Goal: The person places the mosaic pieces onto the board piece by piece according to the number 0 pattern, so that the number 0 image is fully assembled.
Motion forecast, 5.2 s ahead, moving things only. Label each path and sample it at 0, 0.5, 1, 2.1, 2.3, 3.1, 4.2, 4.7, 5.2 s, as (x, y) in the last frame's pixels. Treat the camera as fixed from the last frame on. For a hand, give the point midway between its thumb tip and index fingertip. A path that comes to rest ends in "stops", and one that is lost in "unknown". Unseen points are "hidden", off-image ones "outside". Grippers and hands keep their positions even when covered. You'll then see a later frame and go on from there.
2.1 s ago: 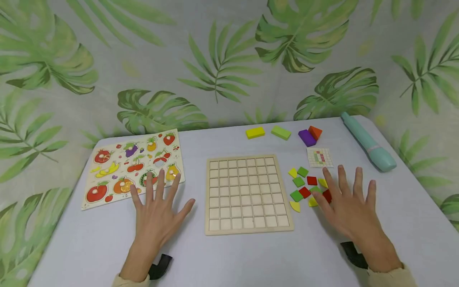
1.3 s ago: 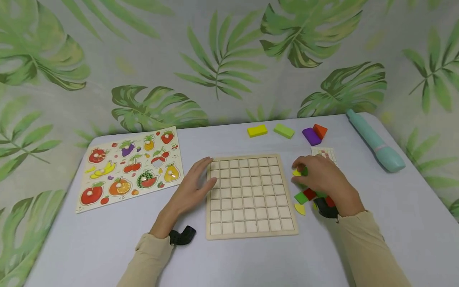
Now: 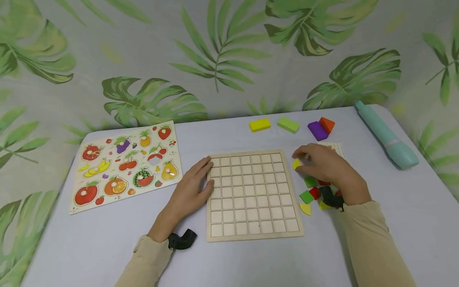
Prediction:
yellow quarter-circle mosaic piece: (296, 164) (295, 164) (280, 160) (238, 169) stops
right hand: (296, 164) (293, 165) (279, 162) (238, 170) (236, 171) (242, 170) (303, 169) (322, 174) (326, 180)

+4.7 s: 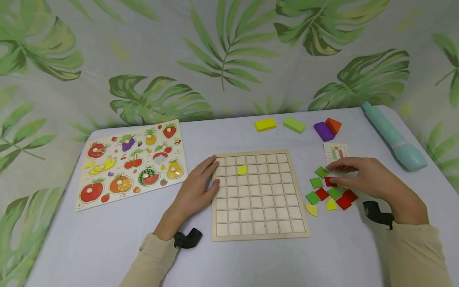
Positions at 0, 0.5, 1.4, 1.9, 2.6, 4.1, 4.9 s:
red square mosaic piece: (330, 182) (330, 181) (322, 175) (296, 177) (278, 169) (252, 169) (252, 169)
right hand: (328, 175) (333, 181) (325, 177) (300, 179) (282, 170) (256, 169) (293, 169)

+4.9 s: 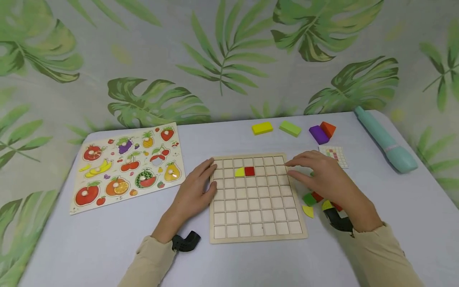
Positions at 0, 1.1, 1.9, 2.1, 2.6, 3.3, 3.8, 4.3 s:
yellow quarter-circle mosaic piece: hidden (338, 186) (338, 182) (343, 181) (337, 180) (330, 178) (316, 172) (291, 168)
right hand: (290, 171) (336, 177) (340, 182) (344, 183) (340, 180) (329, 181) (318, 174) (293, 170)

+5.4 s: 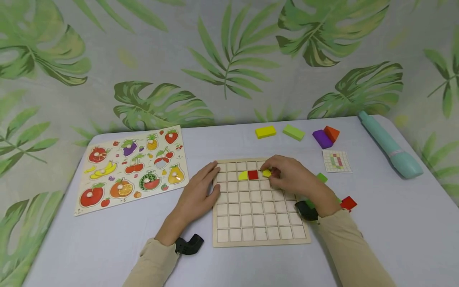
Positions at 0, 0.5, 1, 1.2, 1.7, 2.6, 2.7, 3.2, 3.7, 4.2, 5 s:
red square mosaic piece: (321, 200) (321, 200) (321, 200) (321, 200) (321, 200) (321, 200) (321, 199) (322, 202) (319, 197) (302, 188) (279, 180)
right hand: (268, 174) (265, 174) (269, 174) (270, 177) (293, 178) (322, 198) (321, 200) (321, 205) (319, 199) (302, 190) (279, 182)

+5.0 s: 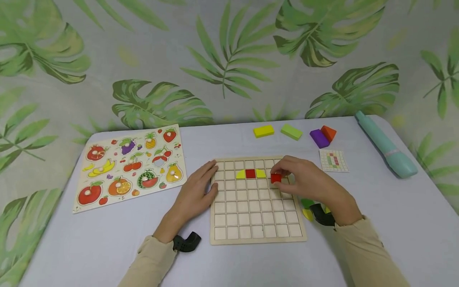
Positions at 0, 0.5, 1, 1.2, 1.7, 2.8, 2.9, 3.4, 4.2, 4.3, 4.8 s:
red square mosaic piece: (276, 179) (267, 180) (263, 183) stops
red square mosaic piece: (345, 201) (345, 201) (345, 201) (345, 201) (345, 201) hidden hidden hidden (348, 203) (349, 204) (354, 209)
right hand: (276, 181) (267, 182) (264, 184) (263, 185) (263, 186) (293, 180) (298, 180) (326, 188) (348, 203) (348, 204) (355, 211)

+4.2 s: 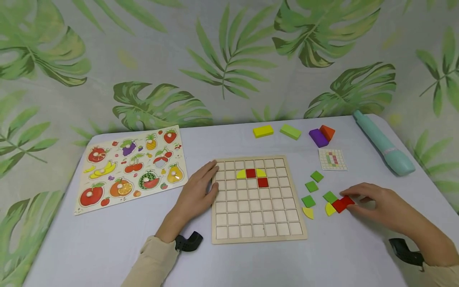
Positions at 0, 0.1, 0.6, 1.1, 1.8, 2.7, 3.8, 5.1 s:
red square mosaic piece: (347, 201) (348, 202) (353, 207) (347, 198) (313, 188) (273, 188) (264, 193) (265, 193)
right hand: (347, 201) (347, 202) (354, 208) (347, 200) (315, 191) (275, 190) (267, 195) (321, 197)

